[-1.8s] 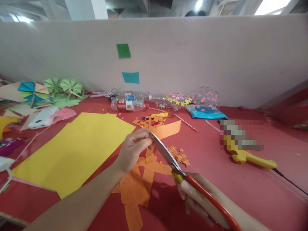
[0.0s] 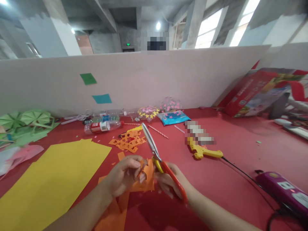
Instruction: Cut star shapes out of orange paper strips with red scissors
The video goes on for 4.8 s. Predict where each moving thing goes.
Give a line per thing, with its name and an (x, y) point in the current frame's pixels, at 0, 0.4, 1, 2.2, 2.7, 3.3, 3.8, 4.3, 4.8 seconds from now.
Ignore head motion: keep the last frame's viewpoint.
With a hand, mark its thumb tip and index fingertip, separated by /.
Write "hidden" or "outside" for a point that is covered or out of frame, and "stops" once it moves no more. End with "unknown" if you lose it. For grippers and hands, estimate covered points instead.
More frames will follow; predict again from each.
red-handled scissors: (159, 161) (158, 165) (159, 158) (149, 164) (154, 160) (149, 171) (145, 171) stops
orange paper strip: (148, 173) (151, 180) (151, 177) (122, 161) (118, 153) (118, 159) (119, 152) stops
left hand: (140, 165)/(135, 174) (142, 164)/(144, 169) (140, 157)/(138, 164) (125, 151)/(122, 152) (122, 145)/(120, 147) (122, 147)/(121, 151) (121, 147)/(120, 152) stops
right hand: (152, 176)/(156, 176) (155, 181)/(158, 187) (154, 174)/(165, 183) (139, 172)/(154, 175) (145, 162)/(157, 172) (140, 182)/(156, 184) (138, 181)/(152, 187) (138, 181)/(154, 188) (137, 177)/(150, 190)

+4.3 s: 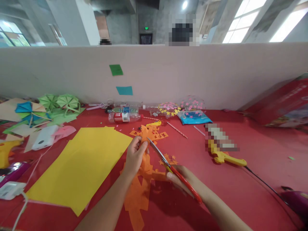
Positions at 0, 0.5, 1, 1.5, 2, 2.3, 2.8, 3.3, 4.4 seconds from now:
orange paper strip: (144, 145) (145, 147) (145, 146) (145, 147) (145, 147) (145, 147) (143, 151) (151, 153) (150, 154)
left hand: (147, 141)/(145, 146) (147, 141)/(145, 147) (147, 141)/(145, 147) (146, 142)/(145, 147) (146, 142)/(144, 147) (146, 142)/(144, 147) (145, 140)/(143, 147) (147, 142)/(142, 152) (147, 143)/(142, 151)
right hand: (165, 174)/(175, 182) (163, 169)/(171, 182) (163, 171)/(173, 182) (162, 172)/(174, 182) (163, 171)/(174, 182) (163, 171)/(174, 182) (164, 171)/(173, 182) (166, 170)/(168, 184) (164, 168)/(171, 183)

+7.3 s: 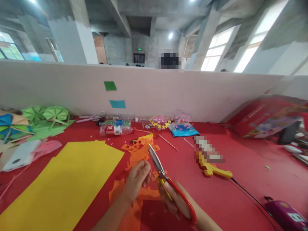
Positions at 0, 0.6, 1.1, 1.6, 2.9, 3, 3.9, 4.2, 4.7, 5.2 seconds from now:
red-handled scissors: (164, 175) (161, 185) (161, 186) (161, 185) (162, 186) (162, 185) (159, 184) (159, 184) (160, 184) (159, 186)
orange paper strip: (139, 155) (120, 159) (119, 159) (120, 156) (120, 156) (119, 158) (129, 170) (128, 170) (122, 159) (123, 148)
left hand: (150, 165)/(150, 175) (137, 156)/(137, 169) (137, 156)/(136, 169) (138, 157)/(136, 169) (136, 156)/(135, 169) (136, 156)/(135, 170) (143, 158)/(144, 170) (143, 158)/(144, 172) (136, 156)/(139, 167) (133, 154)/(133, 161)

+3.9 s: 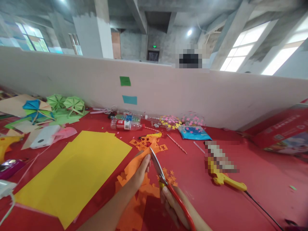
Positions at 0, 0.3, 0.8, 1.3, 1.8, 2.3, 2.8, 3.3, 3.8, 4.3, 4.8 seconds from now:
orange paper strip: (136, 163) (136, 163) (131, 152) (133, 142) (135, 141) (134, 141) (136, 140) (139, 138) stops
left hand: (151, 154)/(150, 166) (151, 154)/(150, 167) (144, 152)/(146, 163) (141, 149)/(141, 156) (143, 151)/(143, 154) (143, 151)/(144, 153) (143, 150)/(143, 153) (141, 149)/(141, 155) stops
right hand: (164, 185)/(163, 202) (163, 184)/(164, 203) (162, 184)/(166, 201) (162, 189)/(164, 203) (162, 189)/(165, 203) (159, 186)/(166, 203) (161, 186)/(168, 204) (160, 187)/(169, 205) (160, 186)/(169, 205) (158, 191)/(170, 205) (161, 188)/(169, 206)

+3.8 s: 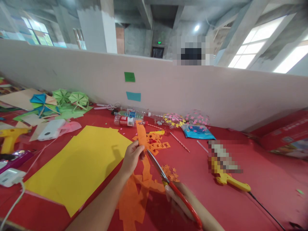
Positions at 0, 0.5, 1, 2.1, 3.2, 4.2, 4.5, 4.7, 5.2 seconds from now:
orange paper strip: (141, 135) (143, 136) (143, 136) (144, 134) (145, 135) (136, 140) stops
left hand: (144, 145)/(144, 150) (144, 146)/(143, 151) (145, 146)/(143, 151) (146, 148)/(145, 151) (146, 148)/(145, 151) (149, 150)/(147, 159) stops
right hand: (163, 182)/(171, 200) (160, 186)/(172, 200) (164, 184)/(171, 202) (164, 183)/(171, 199) (160, 189)/(172, 199) (167, 184)/(169, 198) (167, 183)/(168, 199) stops

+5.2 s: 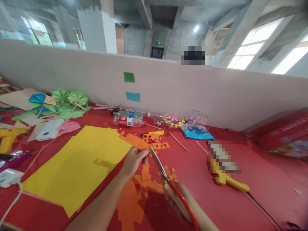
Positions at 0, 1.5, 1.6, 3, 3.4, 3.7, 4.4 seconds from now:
orange paper strip: (134, 141) (147, 136) (147, 136) (161, 142) (160, 143) stops
left hand: (148, 149)/(148, 158) (146, 149)/(145, 154) (146, 149)/(145, 154) (148, 148)/(146, 154) (146, 149)/(144, 154) stops
right hand: (165, 182)/(167, 199) (165, 186)/(168, 199) (165, 186)/(167, 200) (163, 182)/(168, 197) (164, 183)/(169, 200) (162, 183)/(169, 200) (159, 186)/(169, 199)

